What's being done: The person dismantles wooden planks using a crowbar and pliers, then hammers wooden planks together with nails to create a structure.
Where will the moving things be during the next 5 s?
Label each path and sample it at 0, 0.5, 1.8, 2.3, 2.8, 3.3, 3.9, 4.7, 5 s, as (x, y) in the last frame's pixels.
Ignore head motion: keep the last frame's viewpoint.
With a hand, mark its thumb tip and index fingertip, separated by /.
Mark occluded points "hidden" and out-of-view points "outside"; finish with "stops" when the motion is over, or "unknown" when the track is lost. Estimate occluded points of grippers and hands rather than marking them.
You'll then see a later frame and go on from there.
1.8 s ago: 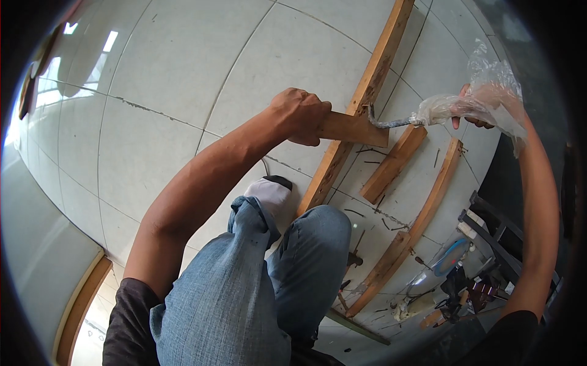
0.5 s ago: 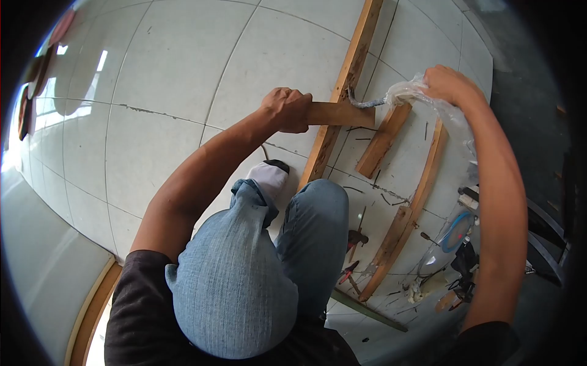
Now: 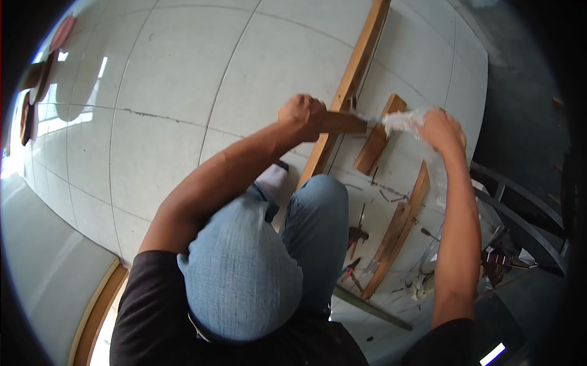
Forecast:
short wooden block: (336, 123) (336, 119) (337, 118) (344, 127) (345, 128) (339, 126) (342, 118) (289, 66) (281, 73)
crowbar wrapped in plastic: (405, 121) (408, 104) (407, 111) (408, 132) (401, 152) (373, 184) (353, 222) (338, 256) (334, 265)
left hand: (311, 135)/(310, 121) (307, 126)/(307, 113) (308, 125)/(307, 114) (319, 136)/(314, 123) (317, 134)/(315, 121) (312, 124)/(306, 110) (318, 143)/(307, 120) (273, 89)/(265, 69) (343, 134)/(322, 106)
right hand: (414, 125)/(428, 128) (412, 104)/(428, 108) (418, 115)/(433, 115) (412, 135)/(429, 140) (408, 154)/(420, 166) (384, 179)/(390, 190) (351, 231)/(350, 239) (323, 271)/(322, 272) (330, 273)/(331, 272)

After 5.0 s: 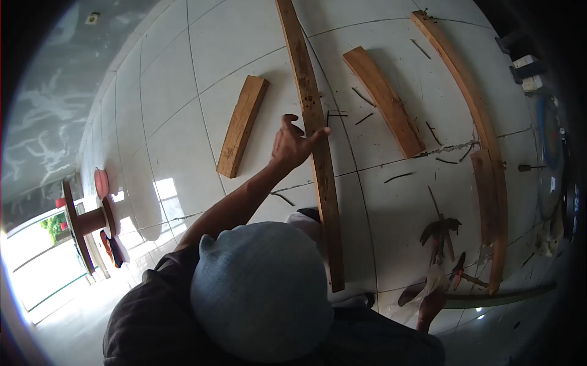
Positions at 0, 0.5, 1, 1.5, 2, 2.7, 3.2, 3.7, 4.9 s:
long wooden plank with nails: (314, 119) (318, 125) (353, 116) (362, 104) (406, 74) (323, 16) (303, 164) (312, 140) (353, 139)
crowbar wrapped in plastic: (435, 277) (416, 284) (423, 286) (427, 282) (427, 282) (427, 282) (427, 282) (427, 282) (432, 271)
left hand: (326, 132)/(292, 122) (324, 118)/(327, 114) (342, 101)/(367, 119) (366, 126)/(380, 136) (413, 81)/(412, 98) outside/(357, 7) (262, 198)/(266, 173) (262, 182)/(266, 165) (363, 150)/(358, 127)
right hand: (434, 288)/(437, 285) (412, 283)/(422, 286) (414, 303)/(426, 295) (429, 308)/(441, 298) (439, 311)/(454, 306) (431, 316)/(434, 319) (430, 317)/(431, 319) (444, 309)/(448, 308) (428, 270)/(436, 261)

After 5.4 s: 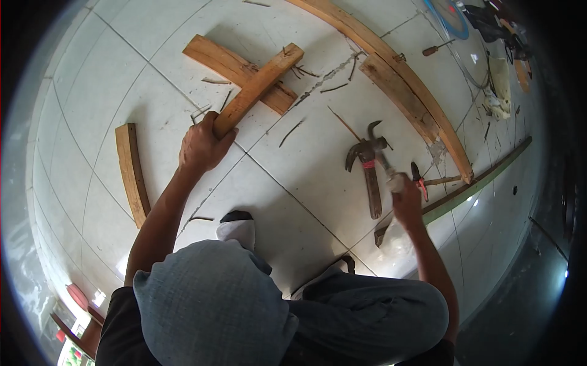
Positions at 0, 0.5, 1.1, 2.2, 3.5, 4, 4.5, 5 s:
long wooden plank with nails: (218, 126) (211, 136) (199, 146) (193, 151) stops
crowbar wrapped in plastic: (396, 183) (402, 152) (406, 157) stops
claw hammer with pink band: (370, 172) (370, 172) (384, 166) (287, 50) (300, 11) (287, 54) (285, 42) (293, 54)
left hand: (233, 131)/(216, 120) (233, 132)/(215, 126) (222, 140)/(206, 134) (217, 140)/(200, 135) stops
right hand: (391, 188)/(395, 174) (401, 156)/(405, 139) (386, 190)/(397, 176) (292, 77)/(307, 65) (289, 49)/(313, 48) (289, 74)/(310, 72) (285, 63)/(307, 61) (287, 78)/(310, 81)

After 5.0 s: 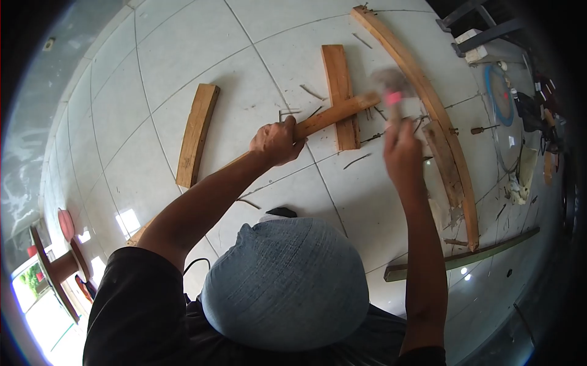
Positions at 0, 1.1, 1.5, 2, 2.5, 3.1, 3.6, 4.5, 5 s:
claw hammer with pink band: (394, 105) (395, 110) (382, 115) (401, 171) (385, 190) stops
left hand: (303, 141)/(288, 129) (303, 140)/(290, 124) (306, 142)/(291, 129) (308, 135)/(299, 137) (303, 121)/(297, 144) (313, 132)/(304, 139) (313, 135)/(302, 134) (310, 130)/(301, 125) (203, 172)/(215, 178)
right hand: (389, 122)/(400, 131) (383, 129)/(396, 131) (382, 132)/(393, 136) (400, 189)/(410, 187) (383, 206)/(397, 201) (386, 203)/(398, 201) (454, 216)/(454, 217) (456, 216)/(472, 217) (474, 203)/(487, 190)

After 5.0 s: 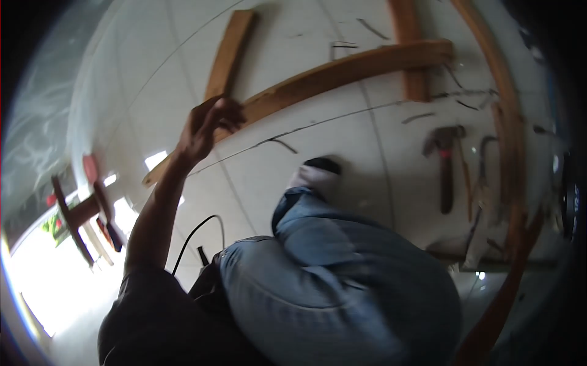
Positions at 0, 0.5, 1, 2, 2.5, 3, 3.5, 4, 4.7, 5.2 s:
left hand: (223, 98)/(241, 109) (364, 90)/(360, 73) unknown
right hand: (525, 211)/(540, 203) (510, 225)/(521, 222) (514, 241)/(520, 240) (452, 305)/(455, 306) (436, 297)/(444, 295) (444, 273)/(443, 280) (466, 249)/(484, 239) (480, 243)/(489, 233) (450, 319)/(452, 315) (293, 288)/(288, 303)

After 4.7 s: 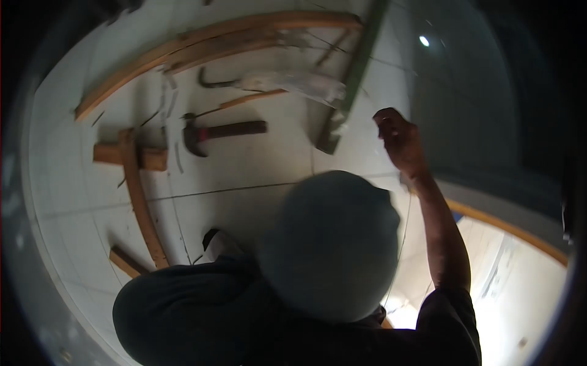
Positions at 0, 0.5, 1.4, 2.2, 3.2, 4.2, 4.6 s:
long wooden plank with nails: (147, 224) (147, 224) (147, 224) (160, 223) (161, 212) stops
crowbar wrapped in plastic: (271, 82) (271, 82) (270, 84) (239, 91) stops
red-handled pliers: hidden hidden hidden (311, 33) (154, 134) stops
left hand: (200, 296)/(197, 298) (149, 96)/(150, 97) (189, 264)/(189, 263) (138, 192)/(141, 199) stops
right hand: (381, 122)/(377, 118) (346, 274)/(368, 279) (312, 85)/(314, 80) (319, 39)/(308, 36) (162, 140)/(156, 128) (161, 137)/(158, 126) (161, 134)/(153, 123)

